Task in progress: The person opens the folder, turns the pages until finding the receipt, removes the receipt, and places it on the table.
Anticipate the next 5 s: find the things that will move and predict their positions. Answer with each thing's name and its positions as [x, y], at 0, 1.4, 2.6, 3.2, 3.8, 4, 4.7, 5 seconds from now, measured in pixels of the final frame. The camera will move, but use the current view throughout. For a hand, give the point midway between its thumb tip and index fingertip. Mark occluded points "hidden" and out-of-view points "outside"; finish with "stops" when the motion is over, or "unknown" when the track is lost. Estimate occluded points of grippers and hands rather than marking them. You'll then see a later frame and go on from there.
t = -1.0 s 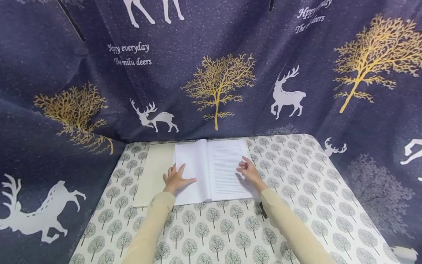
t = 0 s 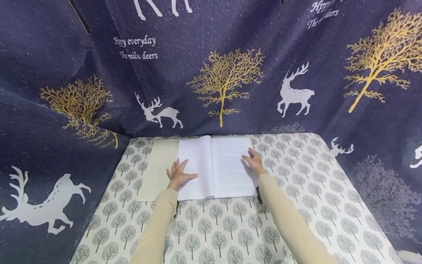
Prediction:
right hand: [246, 152] [248, 146] [245, 144] [242, 147] [237, 149] [239, 151] [243, 155] [243, 157]

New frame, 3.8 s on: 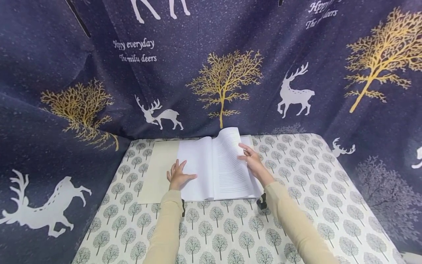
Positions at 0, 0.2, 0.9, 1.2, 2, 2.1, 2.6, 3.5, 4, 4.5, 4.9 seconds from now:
white printed page: [231, 164] [231, 164] [232, 165] [233, 165] [231, 163] [231, 164] [231, 162] [226, 158] [219, 159] [214, 160] [213, 159]
right hand: [237, 150] [239, 152] [243, 156] [244, 158] [241, 162] [240, 162] [236, 165] [227, 170] [219, 173] [213, 176] [210, 179]

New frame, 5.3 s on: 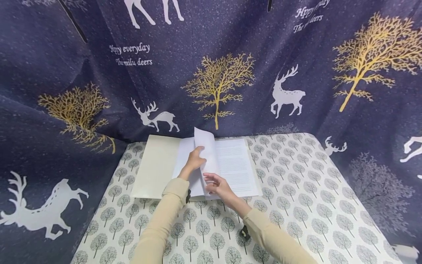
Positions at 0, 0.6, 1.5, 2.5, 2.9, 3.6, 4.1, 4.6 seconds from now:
white printed page: [207, 161] [205, 164] [202, 168] [198, 170] [194, 169] stops
left hand: [204, 153] [202, 159] [200, 169] [192, 169] [185, 169] stops
right hand: [204, 182] [205, 182] [212, 182] [226, 172] [236, 163] [244, 156] [245, 153] [245, 151]

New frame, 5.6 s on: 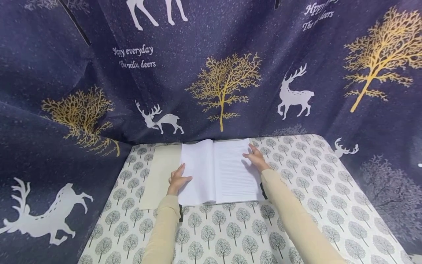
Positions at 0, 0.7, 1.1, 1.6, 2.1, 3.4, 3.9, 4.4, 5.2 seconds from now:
white printed page: [235, 170] [236, 170] [236, 169] [236, 169] [235, 168] [234, 166] [234, 166] [232, 165] [229, 163]
left hand: [187, 171] [186, 171] [186, 171] [186, 171] [186, 171] [186, 171] [186, 172] [187, 173] [199, 164]
right hand: [247, 149] [248, 149] [247, 151] [246, 152] [246, 153] [243, 158] [240, 160] [237, 163] [229, 170]

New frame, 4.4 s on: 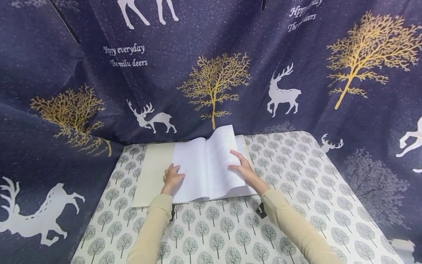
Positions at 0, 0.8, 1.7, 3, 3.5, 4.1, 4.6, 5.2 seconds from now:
white printed page: [224, 161] [221, 159] [213, 157] [205, 157] [205, 159] [197, 166] [194, 169] [192, 169]
left hand: [181, 171] [192, 162] [213, 142] [210, 149] [201, 152] [188, 160] [189, 166] [186, 169]
right hand: [229, 159] [222, 167] [212, 173] [204, 179] [206, 180] [203, 184] [213, 177] [228, 169]

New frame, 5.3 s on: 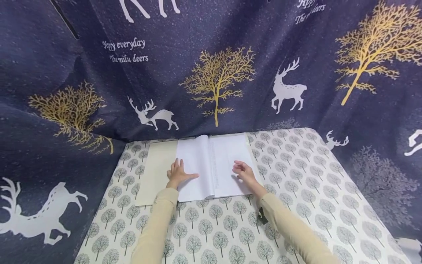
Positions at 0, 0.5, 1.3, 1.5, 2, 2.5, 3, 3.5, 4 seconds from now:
right hand: [234, 166] [244, 157] [244, 149] [244, 148] [243, 146] stops

